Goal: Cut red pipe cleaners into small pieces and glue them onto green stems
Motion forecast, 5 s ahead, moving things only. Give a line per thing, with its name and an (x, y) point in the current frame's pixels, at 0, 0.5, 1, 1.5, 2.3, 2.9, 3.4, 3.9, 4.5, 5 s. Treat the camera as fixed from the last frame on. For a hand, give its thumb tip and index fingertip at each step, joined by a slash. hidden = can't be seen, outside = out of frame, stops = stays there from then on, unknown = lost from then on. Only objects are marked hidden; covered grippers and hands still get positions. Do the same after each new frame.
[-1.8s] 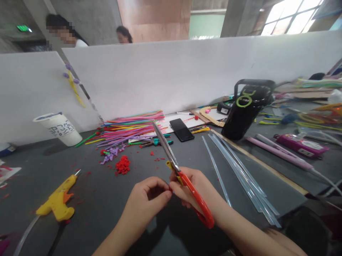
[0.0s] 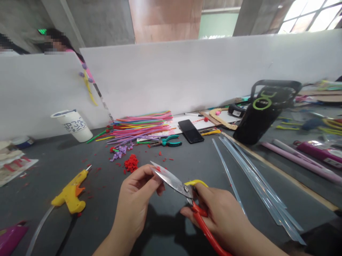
scissors with red and yellow handles: (186, 190) (191, 179) (191, 165) (190, 170) (186, 183) (187, 189) (186, 188) (186, 188) (190, 164) (190, 172)
small red pipe cleaner piece: (158, 169) (168, 178) (183, 196) (184, 193) (162, 174) (157, 171) (157, 170) (157, 171) (183, 195) (183, 193)
left hand: (163, 175)/(162, 177) (170, 180)/(168, 185) (187, 203)/(183, 205) (185, 195)/(181, 197) (166, 175)/(162, 177) (160, 173)/(159, 177) (160, 173)/(158, 178) (159, 174)/(155, 177) (186, 201)/(182, 205) (187, 197)/(185, 208)
right hand: (181, 207)/(194, 202) (187, 196)/(199, 202) (182, 190)/(182, 192) (182, 190)/(187, 192) (180, 208)/(191, 196) (182, 206)/(192, 196) (182, 204)/(195, 198) (183, 203)/(197, 202) (183, 188)/(186, 192) (184, 188)/(186, 192)

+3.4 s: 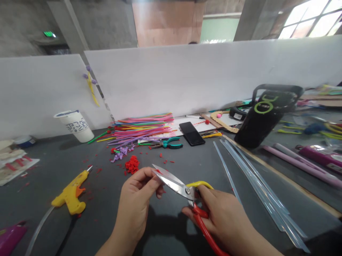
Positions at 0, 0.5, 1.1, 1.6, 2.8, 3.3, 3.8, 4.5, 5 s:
scissors with red and yellow handles: (188, 191) (187, 190) (192, 167) (192, 174) (193, 164) (203, 158) (195, 160) (178, 173) (193, 162)
small red pipe cleaner piece: (159, 172) (158, 173) (184, 198) (185, 196) hidden hidden hidden hidden hidden
small red pipe cleaner piece: (161, 156) (161, 156) (161, 156) (161, 156) (161, 156) (167, 163) (175, 172) (178, 185) (184, 180)
left hand: (162, 175)/(160, 180) (161, 176)/(157, 179) (188, 205)/(184, 208) (188, 200)/(187, 211) (131, 155)/(133, 156) (166, 153)/(164, 148) (177, 171)/(175, 176) (181, 183)/(178, 188) (180, 191)/(178, 186)
right hand: (183, 207)/(197, 202) (184, 206)/(198, 206) (185, 191)/(188, 195) (185, 191)/(188, 195) (186, 178)/(192, 184) (193, 169)/(197, 176) (187, 174)/(189, 178) (182, 187)/(184, 190) (188, 178)/(189, 181)

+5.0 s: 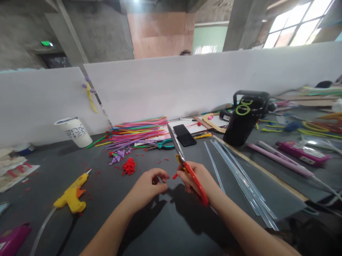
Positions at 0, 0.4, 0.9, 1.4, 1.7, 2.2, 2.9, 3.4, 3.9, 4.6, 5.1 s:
scissors with red and yellow handles: (182, 160) (179, 160) (177, 164) (177, 164) (175, 169) (180, 170) (178, 185) (178, 185) (177, 185) (177, 185) (180, 166)
small red pipe cleaner piece: (175, 176) (173, 178) (176, 184) (172, 178) (164, 173) (152, 167) (147, 165) (146, 165) (146, 165) (146, 164) (162, 174)
left hand: (171, 185)/(170, 182) (174, 183)/(171, 192) (176, 185)/(175, 188) (174, 182)/(170, 185) (172, 187)/(170, 186) (155, 171)/(152, 172) (149, 171)/(148, 169) (149, 170)/(149, 170) (148, 171)/(149, 170) (148, 170)/(148, 170) (167, 178)/(165, 181)
right hand: (178, 174)/(179, 176) (175, 175)/(177, 178) (177, 183)/(178, 184) (171, 180)/(173, 180) (173, 185)/(174, 186) (181, 179)/(189, 178) (172, 201)/(187, 194) (172, 199)/(188, 196) (172, 198)/(187, 194) (173, 197)/(188, 194) (174, 183)/(175, 183)

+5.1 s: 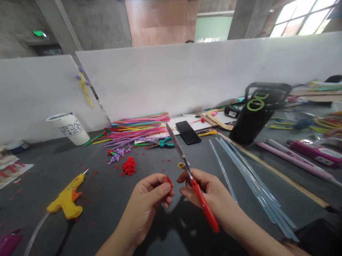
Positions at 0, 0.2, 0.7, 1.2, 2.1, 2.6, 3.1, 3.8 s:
scissors with red and yellow handles: (188, 169) (186, 168) (184, 174) (184, 173) (184, 189) (183, 189) (187, 178) (185, 175)
small red pipe cleaner piece: (169, 182) (176, 190) (182, 198) (180, 194) (153, 171) (154, 174) (169, 182) (181, 196)
left hand: (173, 184)/(171, 186) (179, 193)/(176, 196) (183, 196)/(182, 197) (180, 195)/(178, 196) (156, 176)/(156, 176) (156, 175)/(155, 178) (172, 186)/(169, 189) (183, 197)/(180, 198)
right hand: (181, 190)/(182, 188) (179, 186)/(178, 190) (185, 196)/(187, 196) (181, 189)/(188, 194) (180, 206)/(194, 201) (180, 206)/(195, 203) (182, 194)/(194, 200) (186, 196)/(187, 196)

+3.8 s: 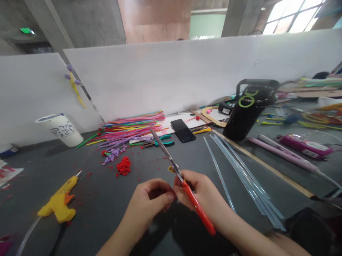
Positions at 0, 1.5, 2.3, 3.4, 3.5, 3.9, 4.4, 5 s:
scissors with red and yellow handles: (178, 173) (177, 190) (176, 188) (183, 165) (184, 165) (180, 172) (181, 174) (181, 186)
small red pipe cleaner piece: (174, 193) (148, 173) (146, 172) (175, 198) (175, 196) (175, 194) (160, 179) (151, 172)
left hand: (175, 195)/(173, 195) (150, 177)/(149, 177) (147, 176)/(146, 174) (176, 201)/(172, 207) (176, 201)/(172, 207) (176, 196)/(173, 200) (162, 182)/(161, 184) (153, 178)/(153, 176)
right hand: (178, 193)/(180, 193) (172, 207)/(184, 200) (171, 203)/(184, 200) (176, 192)/(176, 195) (176, 191)/(177, 194) (175, 192)/(179, 194) (176, 195)/(182, 191) (179, 203)/(194, 198)

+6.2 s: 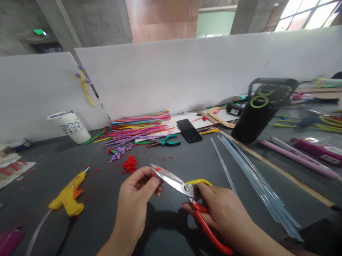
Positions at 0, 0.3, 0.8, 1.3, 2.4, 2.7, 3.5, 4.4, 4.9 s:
scissors with red and yellow handles: (187, 188) (191, 186) (187, 168) (185, 175) (160, 129) (167, 141) (165, 138) (172, 133) (157, 141)
left hand: (159, 176)/(160, 175) (163, 177)/(162, 178) (150, 170)/(148, 172) (156, 178)/(159, 179) (138, 163)/(142, 164) (134, 148)/(137, 152) (147, 145)/(146, 140) (147, 158)/(151, 160) (155, 160)/(155, 164)
right hand: (185, 203)/(200, 203) (184, 199)/(201, 205) (188, 183)/(196, 172) (193, 186)/(196, 175) (160, 133)/(164, 133) (170, 146)/(170, 142) (169, 144)/(169, 142) (171, 136)/(174, 133) (151, 145)/(152, 144)

